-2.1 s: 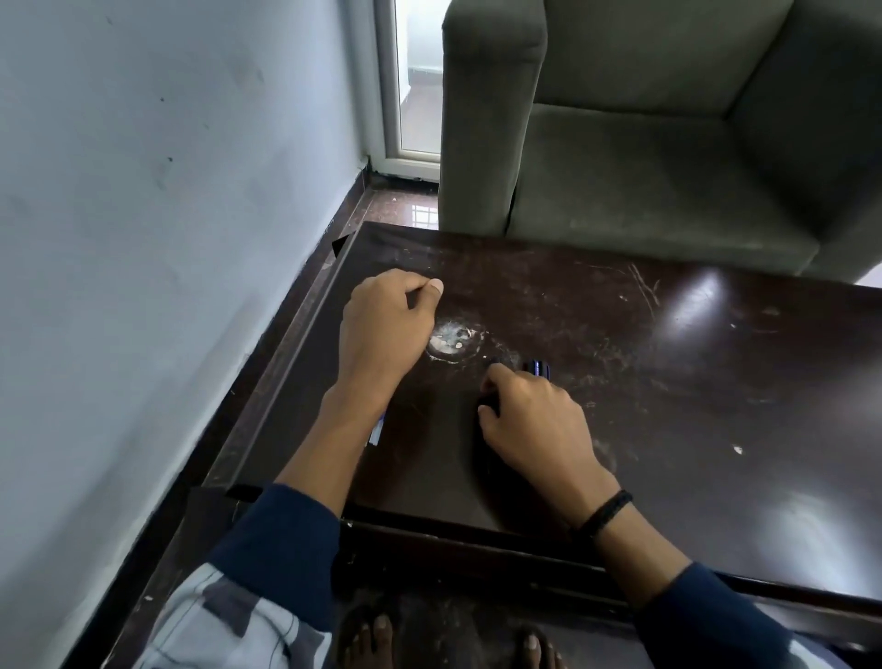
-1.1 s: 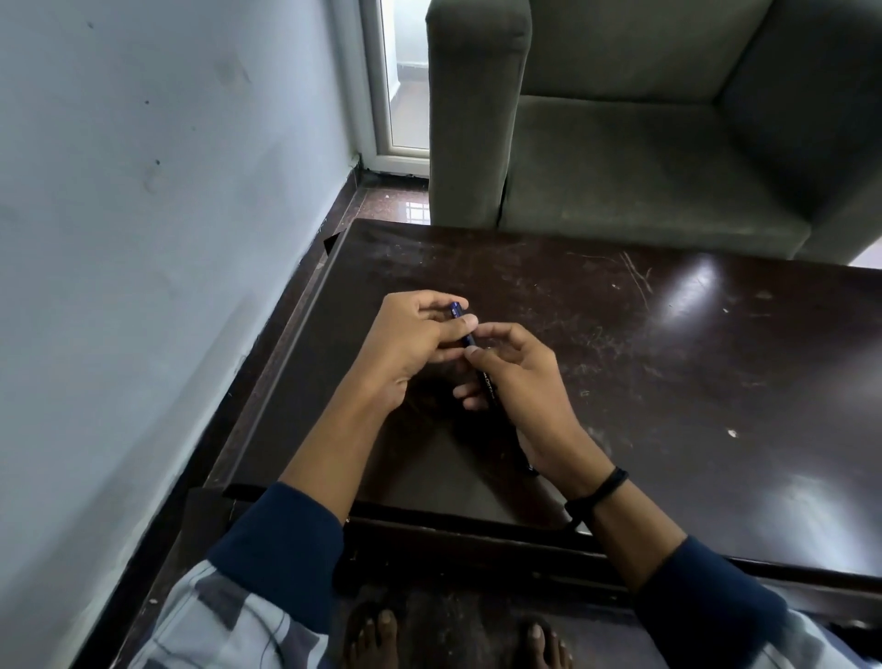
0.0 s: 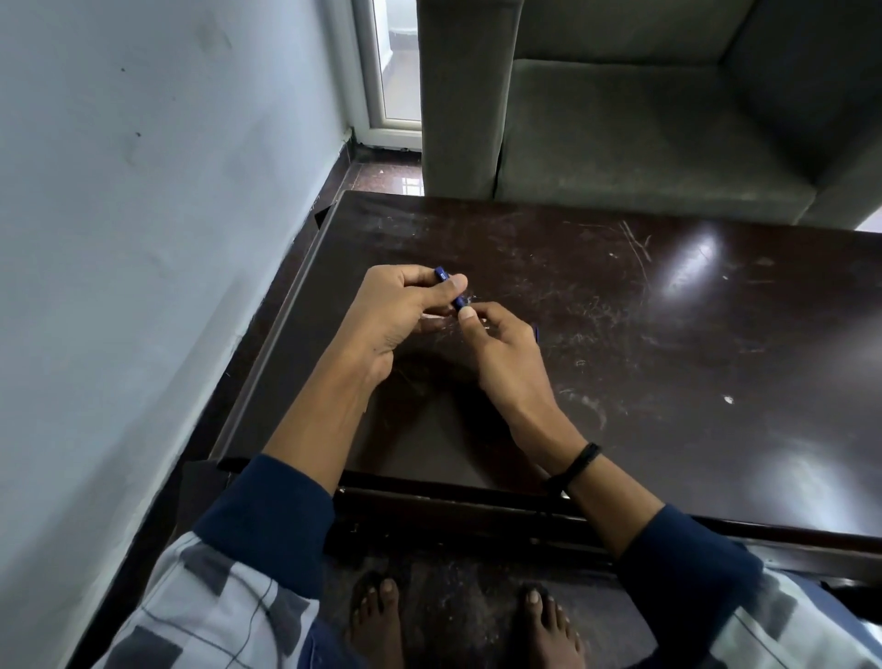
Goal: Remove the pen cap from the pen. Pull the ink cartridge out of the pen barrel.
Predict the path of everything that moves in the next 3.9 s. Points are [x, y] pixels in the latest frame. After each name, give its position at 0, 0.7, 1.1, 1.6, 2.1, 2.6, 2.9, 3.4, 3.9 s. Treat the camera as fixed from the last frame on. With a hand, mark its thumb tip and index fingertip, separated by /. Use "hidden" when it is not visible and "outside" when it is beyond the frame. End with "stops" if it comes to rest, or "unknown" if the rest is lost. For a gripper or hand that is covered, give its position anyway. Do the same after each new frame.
black pen barrel: hidden [479, 365] [465, 317] [424, 265] stops
black pen cap with clip: [449, 286] [450, 358] [441, 374] stops
blue and black pen tip section: hidden [491, 291] [525, 290] hidden hidden hidden hidden hidden hidden
left hand: [461, 283]/[460, 287] [460, 379]/[452, 349] [456, 276]/[456, 310] [437, 265]/[450, 267] [438, 273]/[441, 278] [437, 269]/[442, 271] [440, 272]/[447, 273] [437, 268]/[441, 270] [433, 270]/[439, 271]
right hand: [466, 304]/[448, 310] [486, 306]/[470, 310] [506, 294]/[498, 297] [472, 305]/[462, 303] [463, 309]/[465, 303] [462, 310]/[465, 305] [472, 308]/[468, 311] [476, 304]/[470, 307] [462, 314]/[471, 306]

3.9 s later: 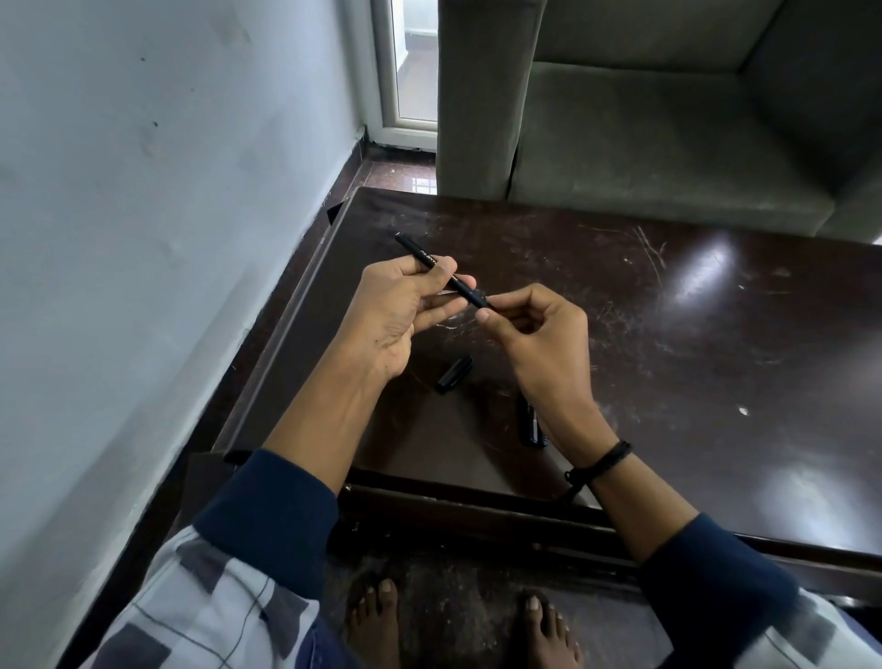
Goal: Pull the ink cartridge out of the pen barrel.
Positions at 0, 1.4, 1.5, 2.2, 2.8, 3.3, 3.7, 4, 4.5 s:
right hand: [477, 314]/[487, 307] [475, 305]/[483, 297] [481, 296]/[481, 296] [474, 311]/[483, 298] [486, 297]/[482, 299] stops

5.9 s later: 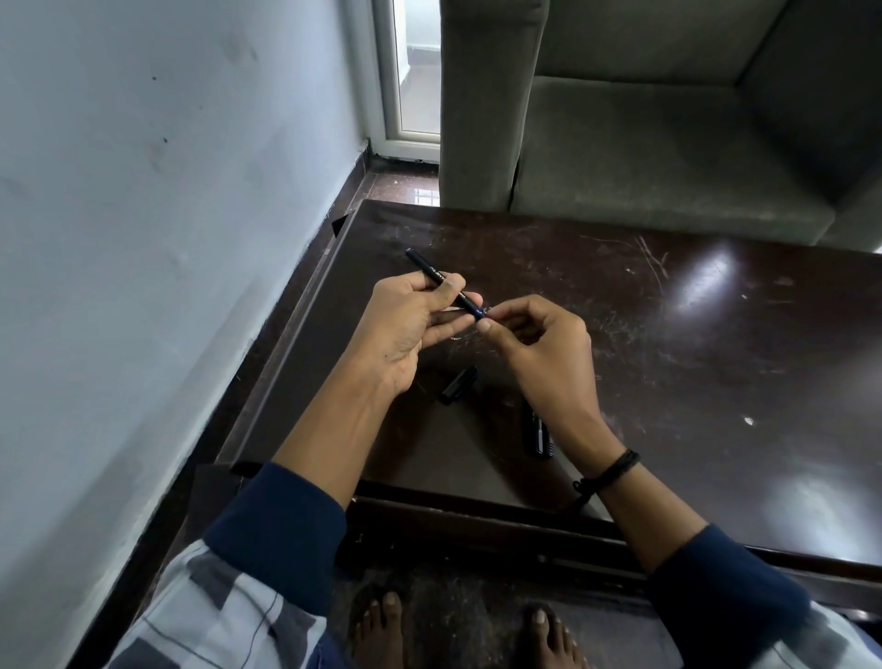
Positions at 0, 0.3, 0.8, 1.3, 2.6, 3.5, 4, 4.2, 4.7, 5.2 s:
black pen barrel: [440, 280] [437, 277] [440, 280] [439, 278] [430, 278] [370, 254] [392, 260] [404, 267] stops
blue and black pen tip section: [481, 316] [479, 315] [483, 315] hidden [477, 318] [483, 396] stops
blue ink cartridge: hidden hidden hidden hidden hidden [434, 286] [454, 293] [467, 302] [468, 297] [484, 289]
left hand: [457, 283]/[463, 284] [455, 280]/[460, 282] [457, 282]/[464, 282] [458, 283]/[464, 285] [445, 280]/[452, 281] [387, 250]/[391, 252] [408, 259]/[414, 260] [420, 264]/[427, 268] [419, 266]/[425, 271] [413, 267]/[422, 269]
right hand: [481, 321]/[489, 314] [482, 323]/[486, 314] [478, 322]/[488, 311] [480, 314]/[493, 303] [477, 326]/[483, 309] [473, 400]/[464, 387] [492, 331]/[500, 314] [487, 328]/[491, 308] [490, 317]/[492, 306] [510, 308]/[513, 289]

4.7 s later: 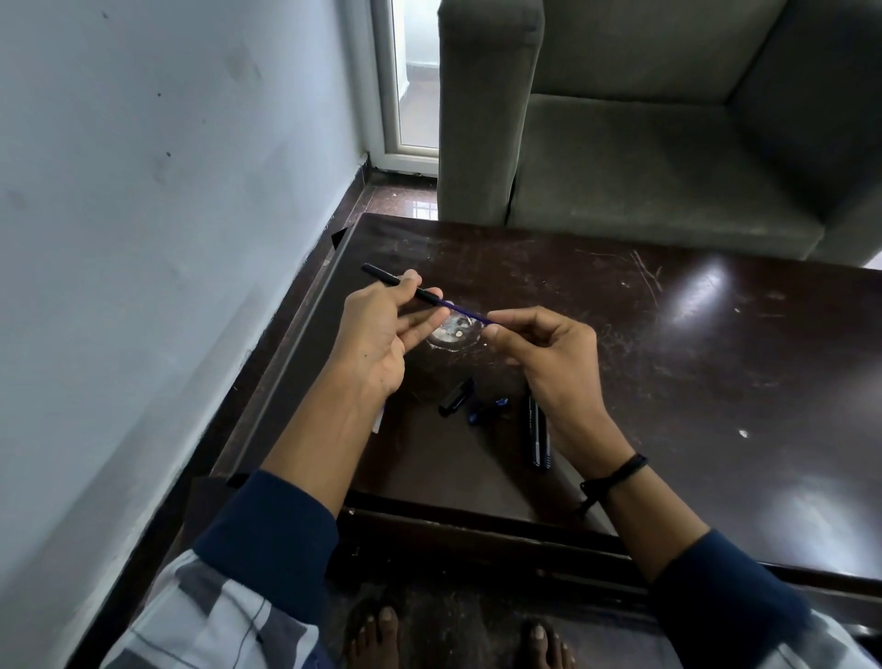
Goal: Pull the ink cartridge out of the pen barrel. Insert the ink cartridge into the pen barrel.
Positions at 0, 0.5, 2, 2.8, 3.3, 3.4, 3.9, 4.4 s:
black pen barrel: [401, 284] [398, 285] [378, 273] [361, 269] [362, 267] [365, 268] [380, 265] [396, 270]
blue ink cartridge: [466, 312] [482, 304] [567, 406] [559, 395] stops
blue ink cartridge: [386, 390] [386, 390] [386, 390] [386, 390] [398, 422] [398, 424] [425, 318] [446, 312]
left hand: [417, 280]/[423, 284] [412, 280]/[420, 283] [395, 269]/[402, 273] [377, 260]/[383, 265] [378, 259]/[385, 264] [379, 260]/[386, 264] [395, 257]/[404, 263] [412, 268]/[420, 272]
right hand: [488, 331]/[490, 320] [507, 322]/[510, 303] [563, 350]/[568, 355] [405, 405]/[379, 398] [412, 393]/[389, 391] [410, 398]/[388, 397] [443, 323]/[436, 318] [462, 316]/[458, 313]

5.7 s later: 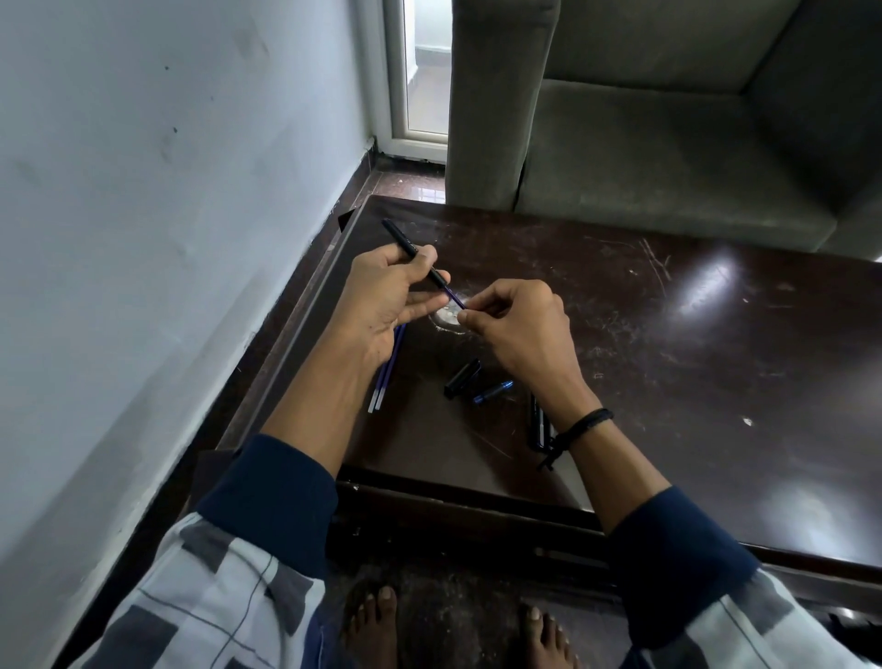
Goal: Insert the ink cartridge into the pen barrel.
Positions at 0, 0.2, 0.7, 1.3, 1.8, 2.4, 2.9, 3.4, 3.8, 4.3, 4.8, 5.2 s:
black pen barrel: [413, 252] [413, 251] [417, 253] [405, 249] [403, 247] [418, 251] [434, 263] [434, 261] [435, 257] stops
blue and black pen tip section: [493, 392] [493, 392] [493, 392] [486, 397] [482, 320] [472, 312] [471, 304] [473, 301] [485, 306] [474, 300] stops
left hand: [432, 252]/[435, 256] [432, 252]/[435, 256] [438, 256]/[438, 257] [424, 250]/[424, 253] [421, 248]/[422, 250] [436, 254]/[437, 257] [455, 267]/[454, 269] [453, 267]/[453, 269] [456, 263]/[457, 265] [449, 261]/[450, 262] stops
right hand: [460, 310]/[467, 314] [459, 310]/[467, 312] [461, 303]/[464, 306] [486, 407]/[482, 392] [480, 329]/[490, 323] [472, 319]/[480, 314] [471, 307]/[477, 304] [474, 305]/[477, 302] [484, 301]/[479, 305] [467, 310]/[480, 301] [465, 309]/[476, 301] [459, 311]/[474, 301]

